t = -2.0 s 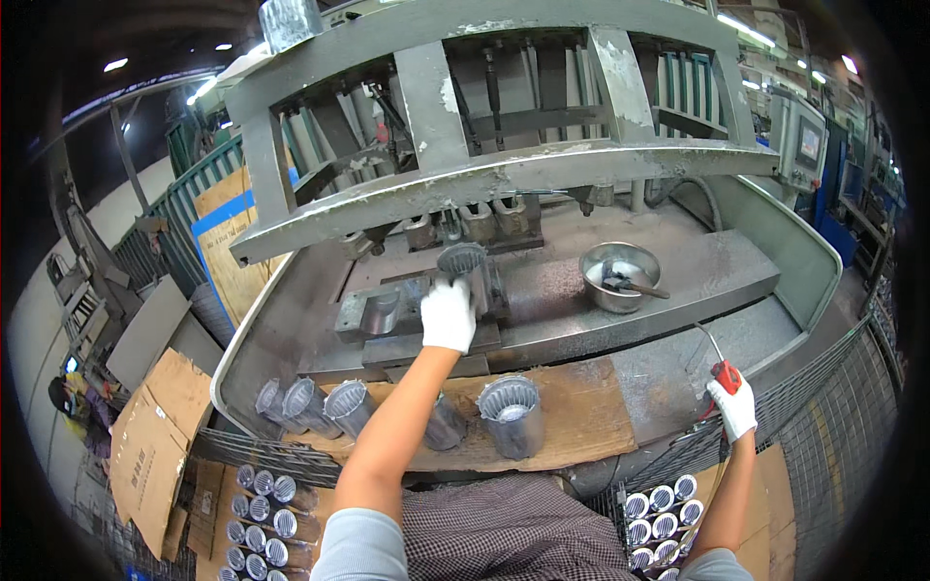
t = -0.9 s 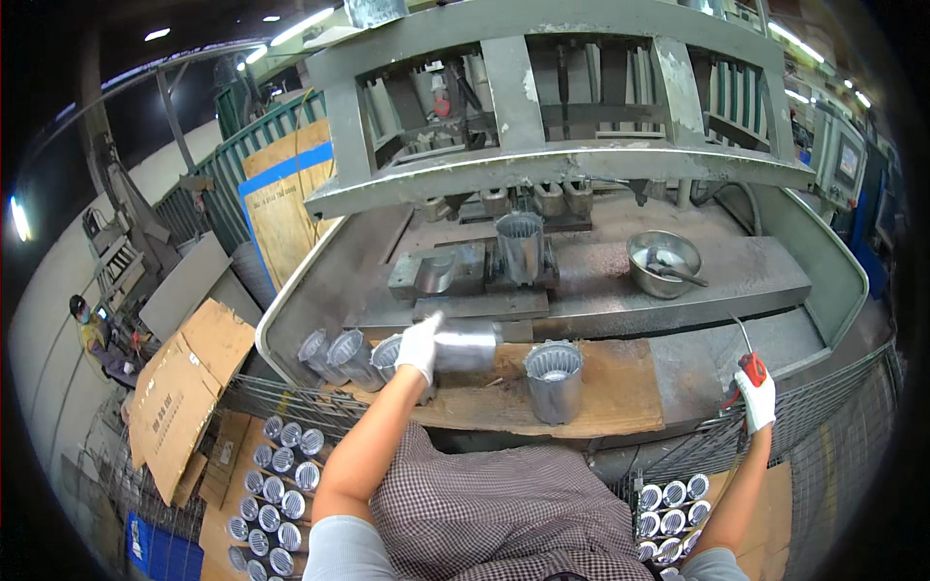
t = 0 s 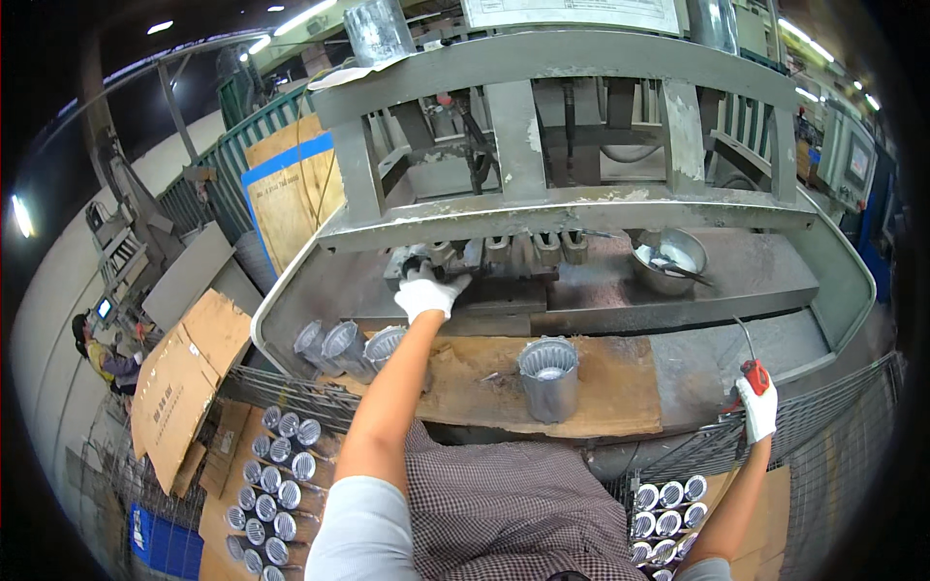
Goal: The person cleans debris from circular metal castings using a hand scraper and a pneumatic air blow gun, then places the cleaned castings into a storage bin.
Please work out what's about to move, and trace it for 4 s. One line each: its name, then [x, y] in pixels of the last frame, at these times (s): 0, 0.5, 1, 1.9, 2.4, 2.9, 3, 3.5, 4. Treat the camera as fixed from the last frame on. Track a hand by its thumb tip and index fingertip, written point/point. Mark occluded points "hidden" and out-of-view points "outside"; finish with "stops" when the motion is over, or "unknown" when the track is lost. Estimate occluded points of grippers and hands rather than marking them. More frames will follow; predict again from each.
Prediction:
red air blow gun: [756, 378] [695, 406] [575, 432] [573, 421] [574, 424] [602, 412] [592, 433] [798, 377] [786, 394]
finned cylindrical metal casting: [548, 379] [585, 371] [537, 378] [535, 380] [539, 380] [539, 376] [537, 376] [530, 370] [529, 371]
left hand: [469, 284]/[427, 268] [594, 393]/[587, 325] [544, 404]/[530, 357] [545, 408]/[525, 361] [548, 407]/[529, 360] [552, 404]/[533, 359] [550, 404]/[530, 358] [529, 380]/[504, 344] [517, 372]/[499, 335]
right hand: [741, 383]/[748, 368] [678, 423]/[686, 403] [549, 448]/[565, 424] [553, 441]/[569, 416] [557, 439]/[574, 414] [577, 435]/[594, 414] [578, 446]/[594, 429] [785, 368]/[813, 354] [685, 276]/[694, 271]

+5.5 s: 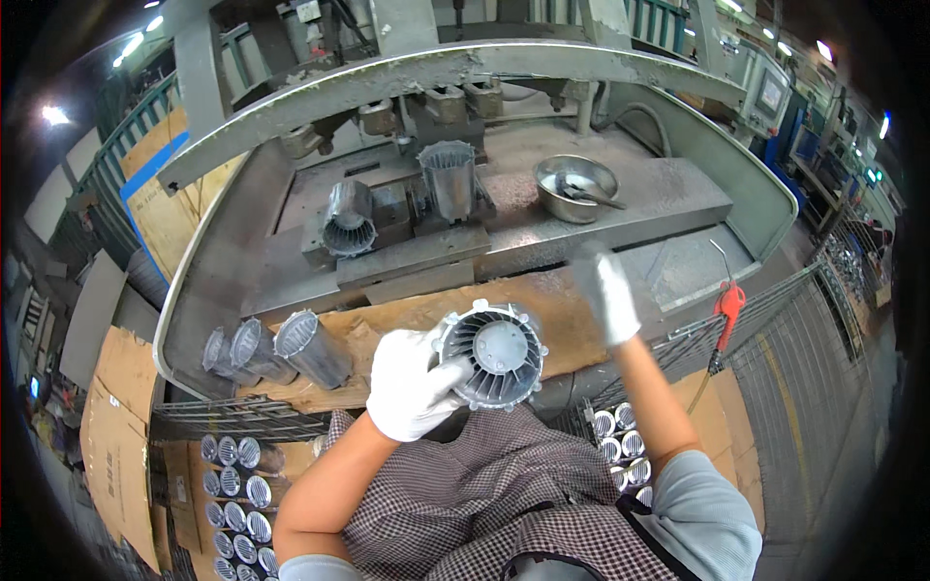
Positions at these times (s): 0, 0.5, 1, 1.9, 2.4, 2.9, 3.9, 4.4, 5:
red air blow gun: [731, 302] [731, 302] [731, 302] [731, 302] [710, 314] [730, 349] [735, 302] stops
finned cylindrical metal casting: [491, 356] [631, 422] [713, 498] [687, 530] hidden hidden hidden hidden hidden
finned cylindrical metal casting: [265, 495] [265, 495] [265, 495] [265, 495] [265, 495] [265, 495] [271, 485] [297, 502] [311, 507]
left hand: [471, 394]/[464, 369] [479, 422]/[462, 327] [412, 370]/[423, 325] [509, 417]/[525, 375] [363, 123]/[448, 24] [220, 154]/[255, 89] [268, 474]/[252, 484] [304, 496]/[288, 489] [290, 488]/[285, 499]
right hand: [588, 272]/[582, 255] [678, 421]/[648, 401] [705, 501]/[729, 500] [696, 437]/[710, 440] [706, 345]/[693, 320] [740, 357]/[716, 358] [723, 274]/[723, 253] [704, 275]/[703, 265] [692, 289]/[688, 285]

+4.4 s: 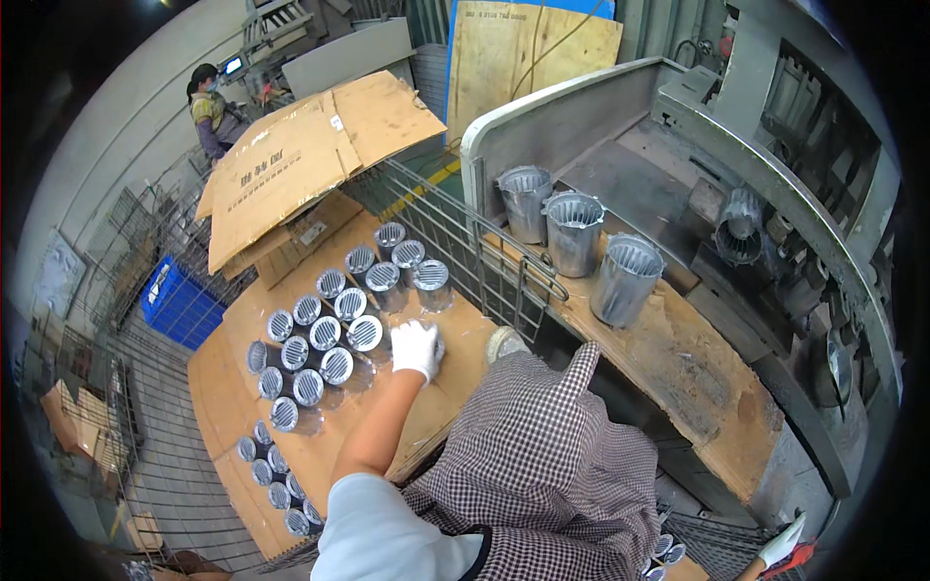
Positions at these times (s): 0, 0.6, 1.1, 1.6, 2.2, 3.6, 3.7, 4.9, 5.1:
finned cylindrical metal casting: [423, 346] [433, 362] [684, 332] [716, 357] [702, 339] stops
left hand: [437, 348]/[430, 330] [439, 335]/[419, 335] [695, 268]/[658, 270] [718, 363]/[731, 314] [708, 353]/[727, 313] [727, 368]/[738, 337] [726, 367]/[735, 338] [698, 363]/[707, 331] [698, 363]/[709, 331]
right hand: [799, 520]/[804, 513] [795, 519]/[794, 514] [792, 511]/[790, 508] [786, 517]/[785, 514] unknown

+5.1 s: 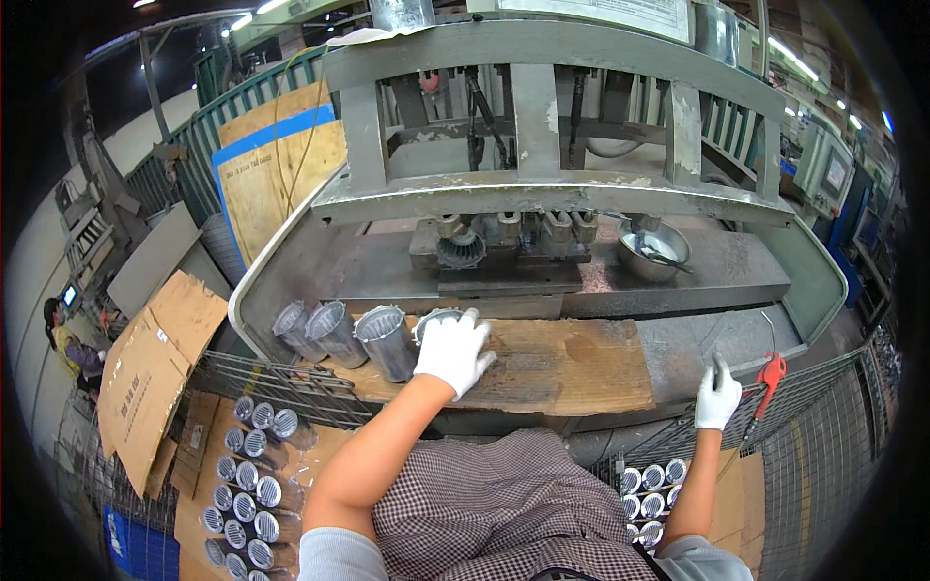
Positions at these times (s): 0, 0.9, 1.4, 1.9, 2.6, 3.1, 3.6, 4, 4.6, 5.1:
finned cylindrical metal casting: [551, 238] [551, 238] [551, 238] [551, 238] [551, 238] [548, 241] [533, 339] [523, 365] stops
finned cylindrical metal casting: [461, 245] [461, 245] [461, 245] [461, 245] [461, 245] [461, 245] [427, 249] [436, 246] [502, 239] [515, 238]
left hand: [491, 357]/[482, 328] [491, 350]/[477, 330] [490, 347]/[481, 319] [489, 353]/[479, 328] [486, 355]/[478, 330] [483, 359]/[474, 339] [464, 270]/[439, 265] [446, 248]/[435, 249] [490, 275]/[470, 269] [444, 327]/[433, 336]
right hand: [708, 369]/[713, 362] [705, 371]/[712, 366] [705, 371]/[711, 367] [703, 371]/[709, 368] [689, 369]/[698, 363] [547, 239]/[557, 233] [530, 329]/[536, 325] [539, 328]/[548, 321] [502, 278]/[517, 278] [528, 291]/[538, 292]

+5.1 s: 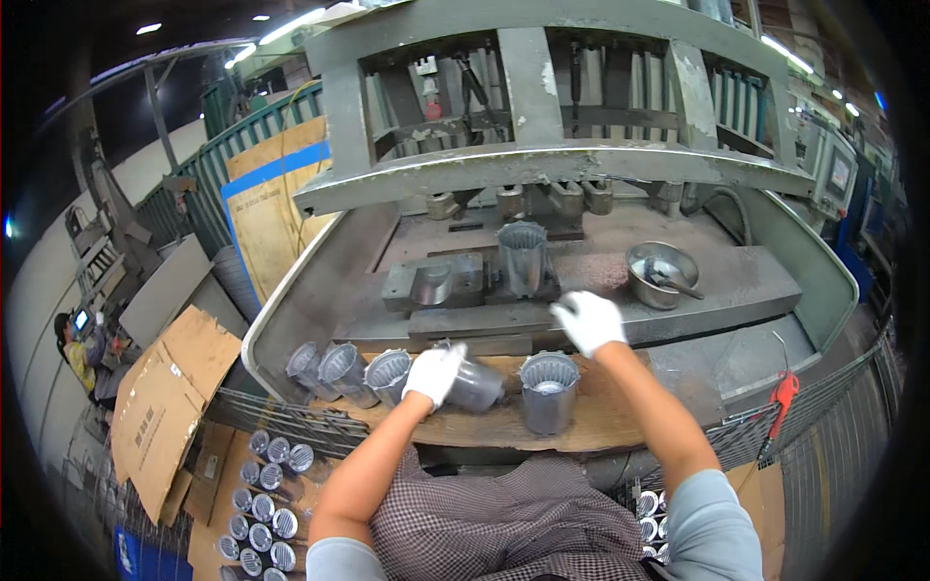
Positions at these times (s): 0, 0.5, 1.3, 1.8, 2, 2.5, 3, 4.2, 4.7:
red air blow gun: [785, 391] [785, 391] [826, 364] [700, 439] [651, 428] [631, 430] [614, 426] [817, 367] [817, 367]
finned cylindrical metal casting: [548, 392] [548, 392] [548, 392] [590, 386] [591, 388] [572, 390] [566, 384] [541, 367] [541, 367]
finned cylindrical metal casting: [468, 383] [425, 264] [434, 265] stops
left hand: [465, 352]/[454, 363] [441, 270]/[436, 271] [537, 363]/[492, 311] [601, 404]/[614, 347] [598, 412]/[609, 355] [584, 421]/[587, 366] [581, 419]/[575, 359] [550, 382]/[531, 324] [558, 402]/[555, 356]
right hand: [554, 308]/[565, 309] [742, 370]/[747, 370] [806, 376]/[834, 362] [668, 453]/[681, 415] [617, 446]/[632, 415] [601, 454]/[614, 420] [591, 449]/[603, 423] [742, 373]/[749, 390] [733, 382]/[740, 381]

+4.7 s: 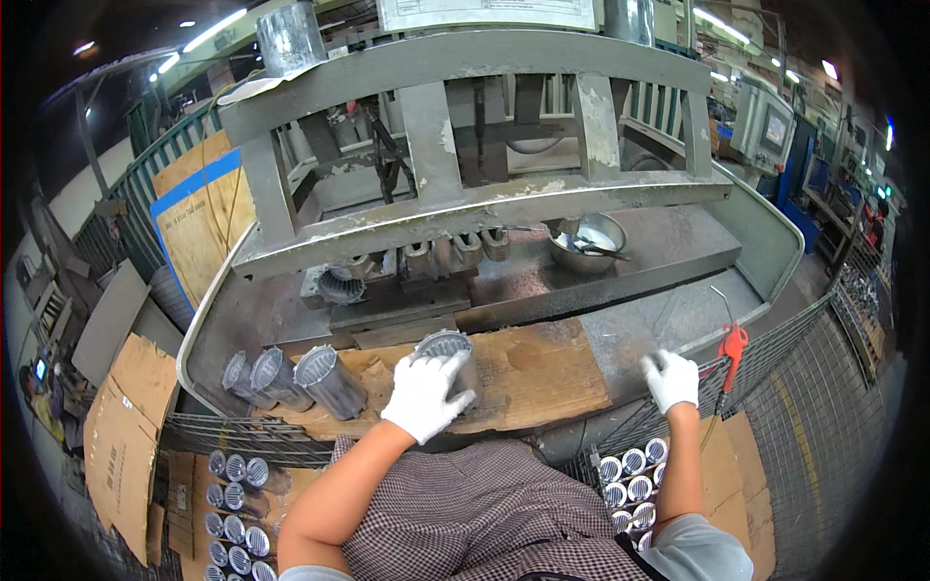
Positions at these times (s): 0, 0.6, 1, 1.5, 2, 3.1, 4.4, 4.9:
finned cylindrical metal casting: [448, 366] [448, 366] [448, 366] [444, 372] [453, 370] [682, 475] outside outside
dark-handled brush: [600, 250] [590, 245] [456, 238] [541, 192] [598, 237] [593, 253] stops
left hand: [470, 397]/[462, 355] [465, 397]/[460, 355] [466, 396]/[458, 351] [455, 388]/[420, 342] [458, 410]/[435, 390] [459, 431]/[458, 371] [507, 423]/[547, 398] [524, 446]/[533, 418]
right hand: [644, 361]/[652, 359] [595, 256]/[600, 254] [470, 250]/[478, 242] [558, 203]/[564, 199] [607, 240]/[614, 234] [709, 474]/[684, 461] outside [705, 520]/[710, 522]

